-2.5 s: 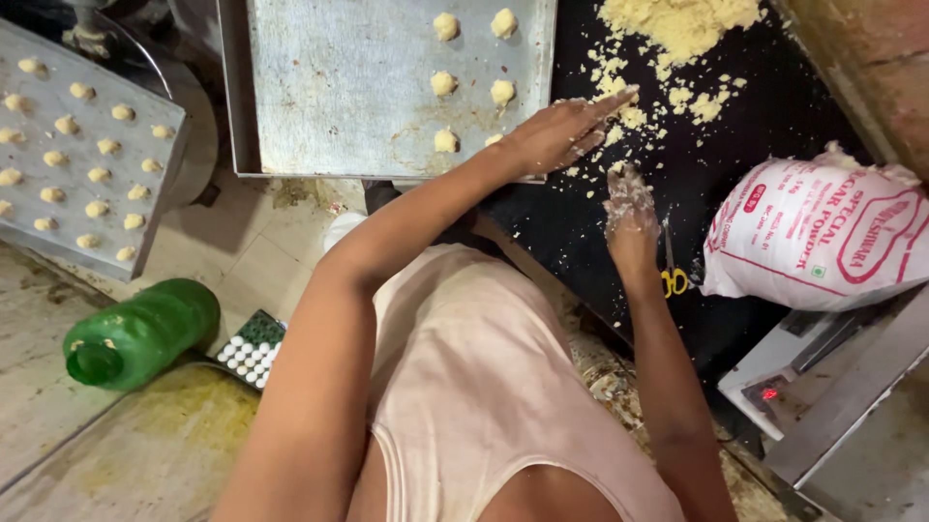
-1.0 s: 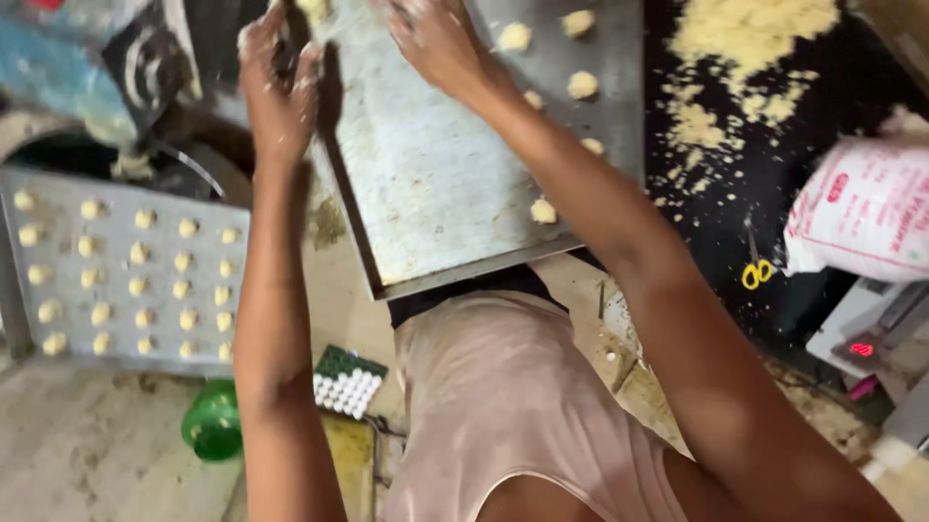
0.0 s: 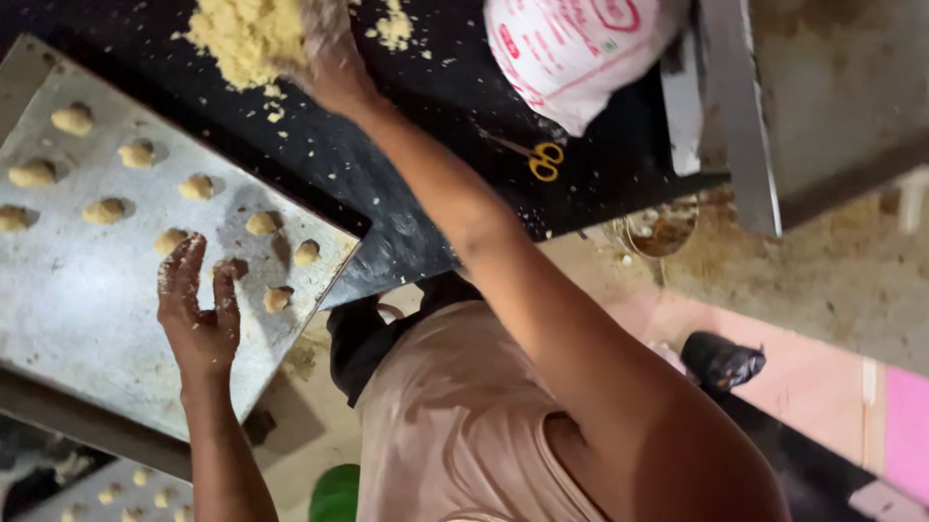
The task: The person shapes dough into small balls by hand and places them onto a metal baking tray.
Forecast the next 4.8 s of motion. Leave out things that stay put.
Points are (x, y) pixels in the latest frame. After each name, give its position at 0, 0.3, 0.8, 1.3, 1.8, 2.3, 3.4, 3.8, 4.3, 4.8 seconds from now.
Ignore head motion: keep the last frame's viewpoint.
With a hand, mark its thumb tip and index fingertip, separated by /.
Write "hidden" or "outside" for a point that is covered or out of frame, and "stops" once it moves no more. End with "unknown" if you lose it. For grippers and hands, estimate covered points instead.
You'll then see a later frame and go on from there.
crumbly yellow dough pile: (254, 35) (272, 37) (296, 45) (303, 53) (296, 52) hidden (292, 114) stops
small yellow dough ball: hidden hidden hidden hidden hidden hidden (357, 152) (349, 133) (354, 148) hidden
left hand: (223, 266)/(201, 242) (218, 262)/(200, 244) (242, 244)/(219, 225) (224, 249)/(201, 232) (258, 265)/(235, 244) (332, 144)/(323, 103) (338, 169)/(332, 130) (329, 149)/(315, 117) (331, 168)/(287, 130) (327, 177)/(276, 147)
right hand: (271, 60)/outside (353, 31)/outside outside outside/(300, 12) (347, 77)/(351, 42) (385, 145)/(357, 128) (394, 149)/(345, 148) (368, 145)/(355, 135) (376, 148)/(358, 150) (357, 157)/(337, 149)

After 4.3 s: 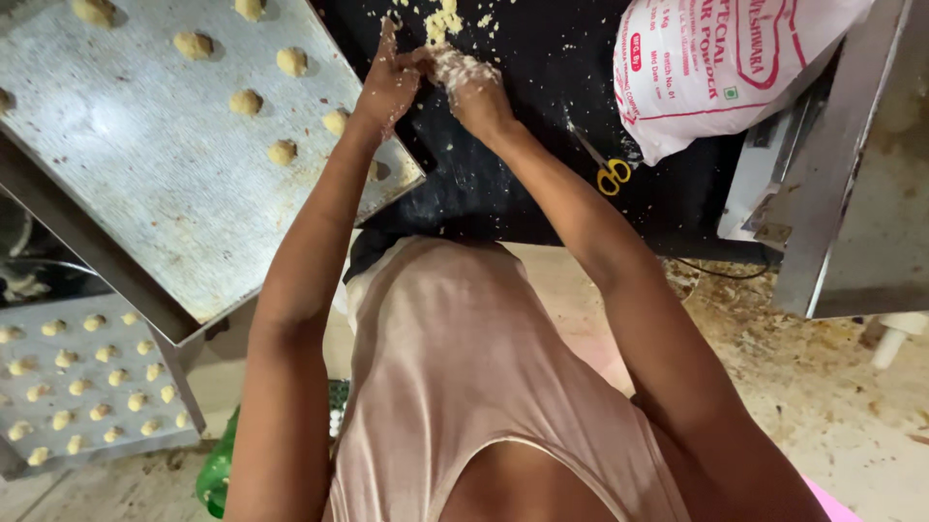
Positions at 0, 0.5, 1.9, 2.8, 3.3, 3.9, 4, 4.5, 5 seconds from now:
small yellow dough ball: (443, 70) hidden hidden (448, 18) (468, 53) hidden hidden hidden (474, 65)
left hand: (413, 78)/(387, 24) (410, 84)/(374, 32) (401, 62)/(346, 19) (408, 60)/(350, 14) (421, 61)/(367, 12) (436, 66)/(378, 18) (430, 63)/(369, 20) (400, 76)/(338, 36) (320, 95)/(259, 74)
right hand: (464, 77)/(445, 74) (448, 75)/(432, 59) (488, 49)/(461, 14) (474, 41)/(443, 18) (478, 63)/(469, 47) (475, 54)/(460, 26) (476, 55)/(461, 50) (472, 70)/(455, 50) (489, 73)/(465, 50)

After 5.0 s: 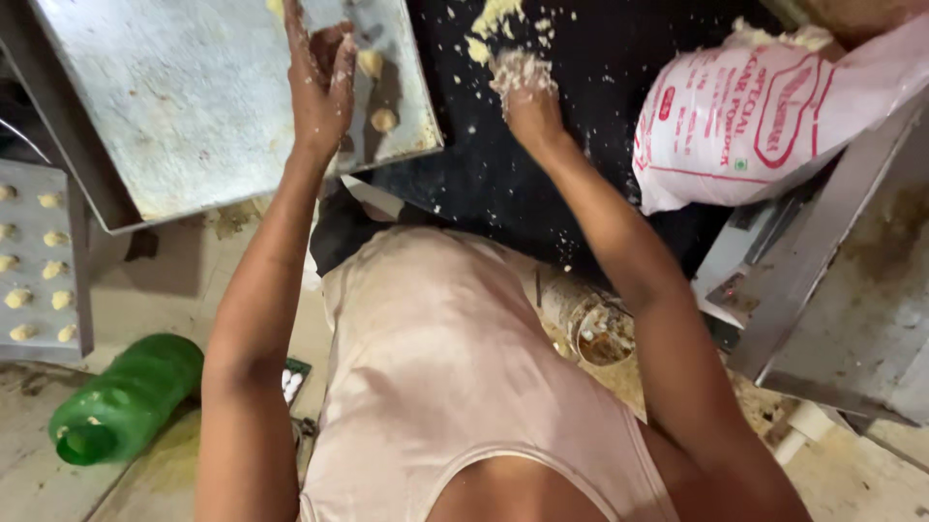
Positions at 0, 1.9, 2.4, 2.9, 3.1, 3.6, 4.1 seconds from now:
small yellow dough ball: hidden hidden hidden hidden (500, 44) (526, 76) hidden
right hand: (512, 81)/(496, 53) outside (477, 39)/(509, 24) (496, 49)/(504, 21) (516, 80)/(512, 56) (532, 83)/(544, 70) (548, 88)/(526, 56)

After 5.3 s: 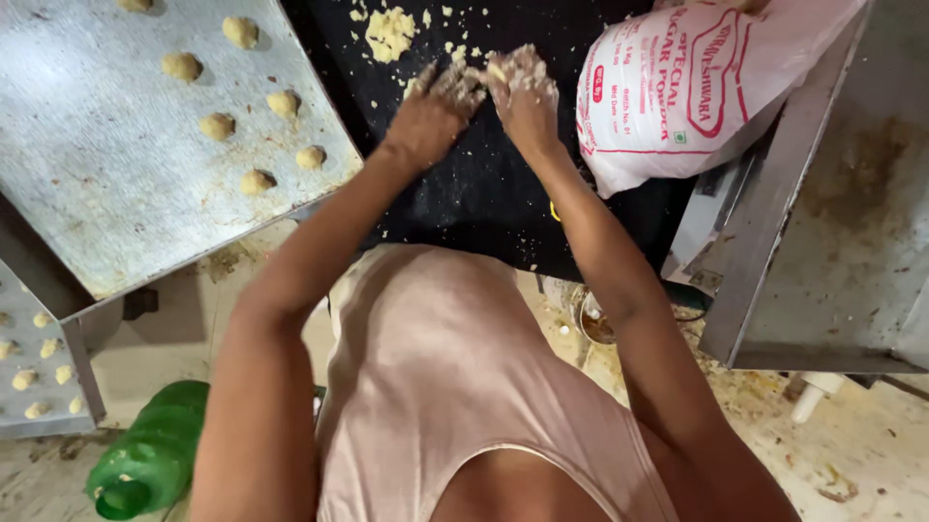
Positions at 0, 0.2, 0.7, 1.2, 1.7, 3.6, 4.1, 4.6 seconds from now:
small yellow dough ball: (496, 70) (495, 65) (434, 90) hidden hidden hidden (74, 18) (178, 61)
left hand: (450, 118)/(483, 91) (426, 74)/(447, 41) (388, 61)/(392, 46) (432, 96)/(466, 29) (397, 71)/(424, 30) (122, 82)/(113, 77) (128, 49)/outside (330, 89)/(325, 51)
right hand: (490, 88)/(499, 63) (508, 94)/(499, 63) (443, 99)/(425, 78) (453, 98)/(454, 83) (463, 108)/(435, 88) unknown

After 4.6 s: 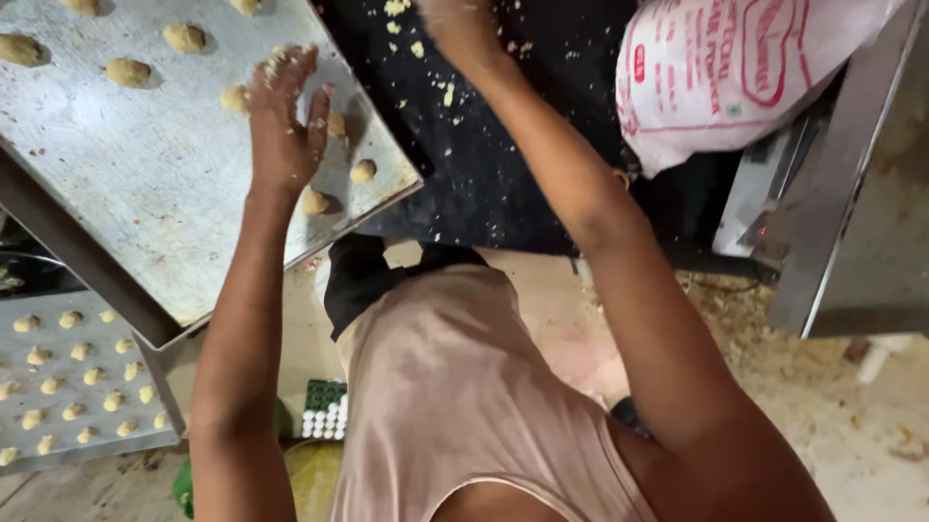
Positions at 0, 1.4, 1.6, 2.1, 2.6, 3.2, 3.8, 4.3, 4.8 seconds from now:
small yellow dough ball: hidden hidden (461, 100) (452, 91) (469, 82) (488, 88) (478, 83) (481, 88) (466, 91)
left hand: (325, 90)/(314, 49) (451, 98)/(442, 61) (422, 96)/(405, 60) (408, 103)/(392, 64) (416, 120)/(406, 81) (419, 112)/(411, 68) (429, 124)/(421, 80) (423, 122)/(412, 76) (407, 122)/(391, 76)
right hand: (438, 6)/(434, 12) (485, 113)/(467, 95) (515, 122)/(471, 86) (478, 102)/(463, 85) (485, 81)/(481, 89) (532, 96)/(475, 79) (494, 99)/(484, 94) (503, 103)/(470, 81) (494, 105)/(467, 100)

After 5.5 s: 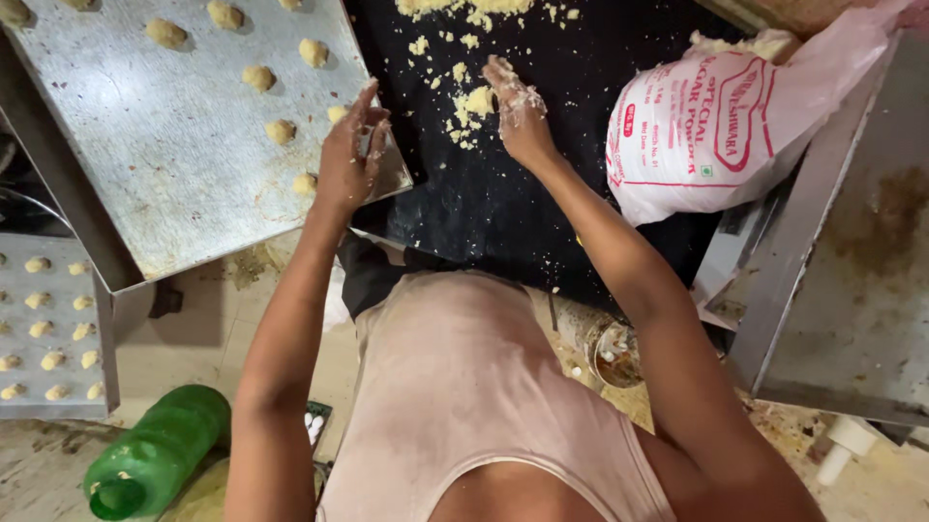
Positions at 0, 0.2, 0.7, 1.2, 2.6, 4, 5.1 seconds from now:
small yellow dough ball: (475, 103) (474, 107) (483, 107) (492, 110) (491, 95) (515, 121) (314, 85)
left hand: (382, 126)/(372, 82) (376, 124)/(365, 79) (394, 116)/(390, 70) (395, 122)/(390, 77) (391, 115)/(383, 70) (491, 107)/(497, 91) (189, 98)/(181, 73)
right hand: (503, 100)/(484, 71) (495, 115)/(466, 95) (504, 118)/(477, 91) (512, 107)/(493, 91) (504, 106)/(484, 92) (506, 136)/(509, 108) (312, 105)/(307, 73)

